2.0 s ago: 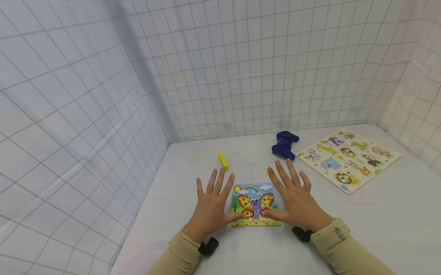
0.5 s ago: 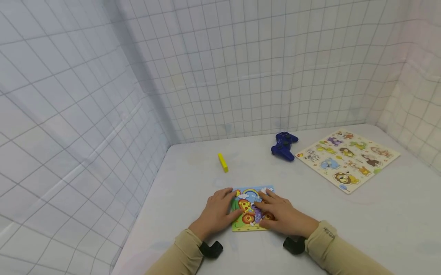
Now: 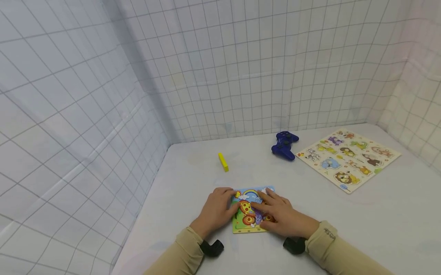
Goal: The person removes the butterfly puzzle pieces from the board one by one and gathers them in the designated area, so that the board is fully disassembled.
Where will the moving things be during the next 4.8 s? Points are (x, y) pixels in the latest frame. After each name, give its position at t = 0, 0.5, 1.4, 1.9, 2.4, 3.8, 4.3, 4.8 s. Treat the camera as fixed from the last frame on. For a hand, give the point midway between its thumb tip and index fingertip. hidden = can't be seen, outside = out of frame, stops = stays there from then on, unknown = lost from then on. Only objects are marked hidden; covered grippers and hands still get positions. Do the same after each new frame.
sun puzzle piece: (240, 196) (240, 197) (240, 196) (234, 190) (204, 196) (192, 201) stops
left hand: (231, 198) (231, 198) (231, 194) (222, 187) (193, 191) (184, 197) (183, 196) (221, 189)

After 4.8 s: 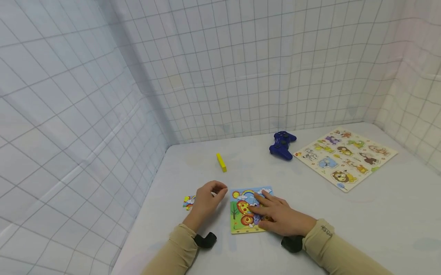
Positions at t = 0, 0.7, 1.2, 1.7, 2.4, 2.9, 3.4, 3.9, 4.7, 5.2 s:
rainbow puzzle piece: (250, 196) (250, 196) (250, 196) (250, 196) (250, 195) (249, 193) (248, 192) (247, 193) (219, 191) (207, 192)
left hand: (218, 189) (237, 197) (238, 197) (237, 195) (238, 194) (236, 191) (235, 190) (234, 190) (205, 188) (194, 189)
right hand: (246, 215) (248, 212) (254, 205) stops

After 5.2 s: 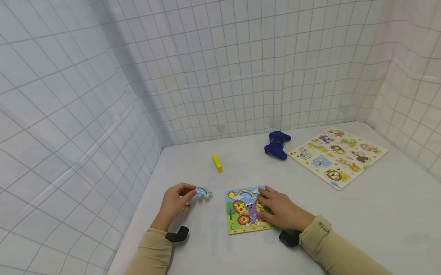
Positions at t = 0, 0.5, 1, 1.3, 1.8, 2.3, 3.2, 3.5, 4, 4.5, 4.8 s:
left hand: (189, 190) (188, 197) (188, 200) (188, 200) (196, 193) (233, 189) (242, 196) (242, 196) (245, 197) stops

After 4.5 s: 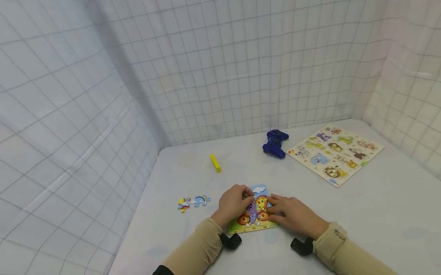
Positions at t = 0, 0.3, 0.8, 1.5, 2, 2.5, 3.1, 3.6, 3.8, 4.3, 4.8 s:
cloud puzzle piece: (259, 192) (260, 192) (260, 191) (261, 192) (257, 188) (255, 187) (229, 190) (216, 192) (217, 193) (219, 196) (218, 198)
left hand: (247, 197) (247, 198) (248, 196) (249, 195) (246, 189) (244, 187) (218, 191) (205, 193) (206, 194) (208, 198) (208, 200)

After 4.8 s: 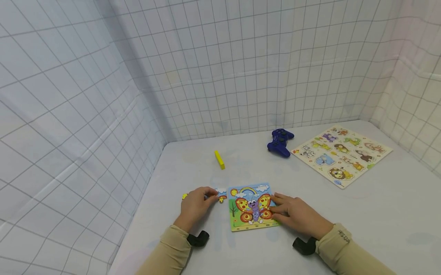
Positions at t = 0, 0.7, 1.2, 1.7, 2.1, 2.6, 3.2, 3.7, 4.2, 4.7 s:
left hand: (211, 196) (210, 197) (214, 195) (228, 206) stops
right hand: (263, 213) (263, 213) (262, 213) (260, 210) (247, 198) (239, 211) (242, 212) stops

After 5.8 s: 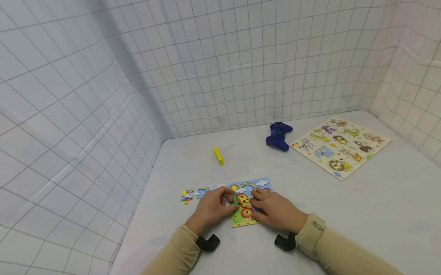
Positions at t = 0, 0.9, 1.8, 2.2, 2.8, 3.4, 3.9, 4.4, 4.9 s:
tree and wing puzzle piece: (240, 199) (235, 190) (186, 209) stops
left hand: (229, 201) (223, 191) (175, 209) (174, 212) (173, 210) (175, 210) (175, 202) (228, 194) (239, 198)
right hand: (242, 208) (242, 208) (243, 207) (243, 208) (243, 208) (243, 208) (242, 208) (243, 208) (250, 202)

